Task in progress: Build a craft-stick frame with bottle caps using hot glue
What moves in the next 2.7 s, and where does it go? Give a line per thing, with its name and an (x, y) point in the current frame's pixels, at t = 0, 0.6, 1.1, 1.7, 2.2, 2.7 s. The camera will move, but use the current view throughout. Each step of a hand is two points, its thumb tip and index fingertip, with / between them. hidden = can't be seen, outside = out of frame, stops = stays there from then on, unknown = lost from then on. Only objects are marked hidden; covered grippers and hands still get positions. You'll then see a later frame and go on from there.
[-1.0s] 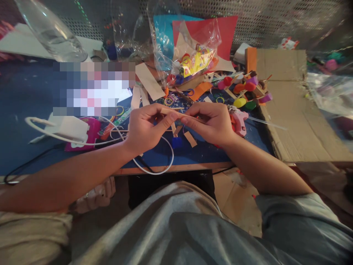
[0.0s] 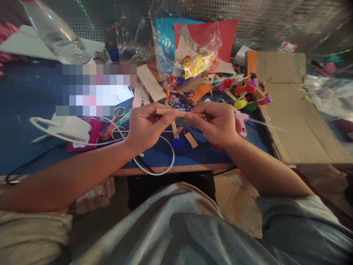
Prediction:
cardboard strip with orange backing: (180, 113) (177, 111) (175, 109) (172, 106) (170, 105) (177, 109)
left hand: (181, 111)/(176, 117) (177, 106)/(173, 114) (174, 106)/(171, 113) (166, 100)/(166, 109) (164, 99)/(164, 107) (174, 106)/(174, 113)
right hand: (183, 119)/(187, 121) (184, 118)/(187, 118) (190, 111)/(190, 116) (206, 98)/(197, 108) (226, 81)/(212, 100) (181, 114)/(183, 114)

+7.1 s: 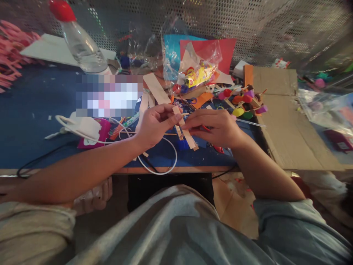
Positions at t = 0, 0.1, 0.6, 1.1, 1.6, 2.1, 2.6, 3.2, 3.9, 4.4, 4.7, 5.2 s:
cardboard strip with orange backing: (184, 127) (184, 128) (187, 124) (186, 123) (186, 121) (190, 120) (192, 120) (192, 120) (191, 120) (188, 122) (188, 122) (187, 118)
left hand: (187, 120)/(180, 114) (188, 121)/(181, 116) (190, 120)/(185, 125) (187, 118)/(183, 122) (185, 121)/(188, 126) (186, 122)/(194, 120) (187, 124)/(192, 121) (184, 122)/(190, 118) (186, 123)/(190, 120) (189, 127)/(186, 122) (187, 127)/(186, 122) (186, 122)/(184, 117)
right hand: (187, 133)/(180, 131) (186, 136)/(182, 132) (188, 135)/(187, 132) (187, 128)/(190, 129) (185, 130)/(192, 127) (186, 134)/(190, 115) (187, 132)/(191, 122) (189, 132)/(191, 122) (189, 130)/(190, 124) (186, 136)/(189, 126) (187, 132)/(191, 129) (189, 126)/(193, 123)

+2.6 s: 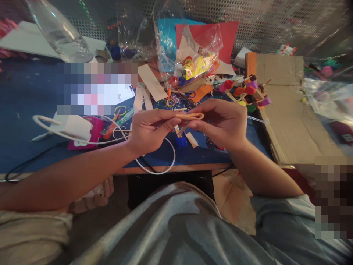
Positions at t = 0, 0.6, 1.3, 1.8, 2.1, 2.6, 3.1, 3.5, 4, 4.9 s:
cardboard strip with orange backing: (190, 116) (189, 116) (189, 117) (185, 118) (186, 118) (185, 114) (186, 114) (188, 114) (188, 115) (198, 101)
left hand: (184, 121)/(189, 117) (181, 118)/(188, 114) (183, 120)/(187, 116) (186, 125)/(183, 119) (184, 124)/(183, 118) (184, 118)/(181, 112) (184, 118)/(181, 113) (182, 115)/(181, 113) (183, 115)/(181, 114) (169, 123)/(177, 105)
right hand: (184, 130)/(189, 118) (187, 130)/(189, 118) (186, 128)/(188, 121) (183, 134)/(187, 123) (184, 131)/(190, 126) (186, 123)/(191, 119) (188, 121)/(187, 115) (188, 119)/(186, 116) (187, 119)/(192, 122) (195, 107)/(197, 86)

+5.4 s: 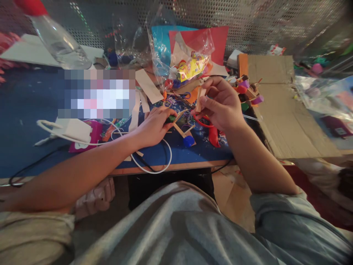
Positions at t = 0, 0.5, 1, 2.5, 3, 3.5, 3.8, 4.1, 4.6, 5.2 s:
cardboard strip with orange backing: (200, 99) (203, 87) (187, 108) (178, 113) (177, 113) (176, 113) (175, 113) (175, 113) (177, 115) (176, 115)
stick frame with green and blue bottle caps: (180, 129) (180, 117) (180, 118) (181, 118) (180, 117) (179, 118) (178, 117) (177, 117) (180, 121) (181, 122)
left hand: (171, 124)/(176, 117) (175, 116)/(170, 107) (176, 116)/(172, 108) (180, 120)/(175, 110) (182, 120)/(174, 111) (181, 123)/(175, 111) (180, 123)/(174, 111) (179, 122)/(173, 110) (184, 125)/(177, 115) (185, 126)/(178, 116)
right hand: (200, 101)/(198, 88) (207, 95)/(213, 91) (188, 115)/(193, 114) (184, 121)/(185, 117) (184, 118)/(185, 115) (183, 117)/(184, 115) (182, 121)/(181, 113) (181, 121)/(180, 115) (185, 119)/(180, 116) (183, 119)/(176, 114)

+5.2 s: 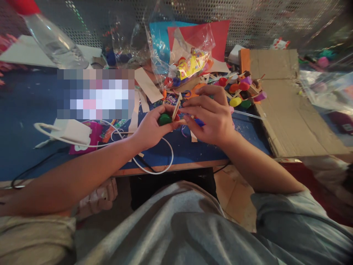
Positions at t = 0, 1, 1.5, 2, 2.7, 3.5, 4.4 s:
cardboard strip with orange backing: (176, 115) (176, 112) (178, 105) (176, 109) (181, 118) (186, 112) (186, 116)
left hand: (185, 126)/(178, 116) (182, 126)/(176, 113) (174, 121)/(173, 112) (174, 118)/(168, 101) (176, 121)/(176, 119) (178, 124)/(182, 118) (177, 119)/(182, 118)
right hand: (184, 118)/(176, 113) (187, 118)/(183, 117) (191, 114)/(187, 113) (190, 116)/(185, 114) (181, 127)/(179, 124) (183, 130)/(172, 125) (182, 123)/(181, 114)

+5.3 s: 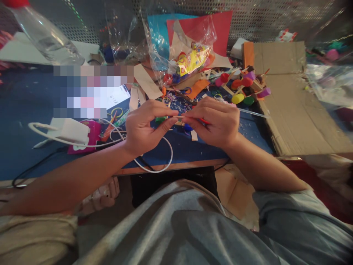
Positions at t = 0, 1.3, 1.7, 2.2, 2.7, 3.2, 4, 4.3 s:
cardboard strip with orange backing: (181, 117) (187, 107) (181, 110) (182, 105) (179, 103) (180, 108) (177, 107) (177, 107)
stick frame with green and blue bottle caps: (176, 124) (176, 124) (176, 124) (175, 122) (179, 121) (181, 119) stops
left hand: (178, 120)/(180, 118) (173, 115)/(171, 112) (178, 119)/(172, 116) (170, 126)/(167, 92) (170, 123)/(174, 107) (181, 120)/(176, 110) (182, 116)/(175, 110) (181, 116)/(175, 112)
right hand: (181, 124)/(181, 119) (186, 117)/(199, 105) (185, 118)/(184, 100) (187, 115)/(184, 115) (186, 110)/(181, 112) (183, 111)/(183, 113) (181, 121)/(178, 116) (179, 122)/(178, 116)

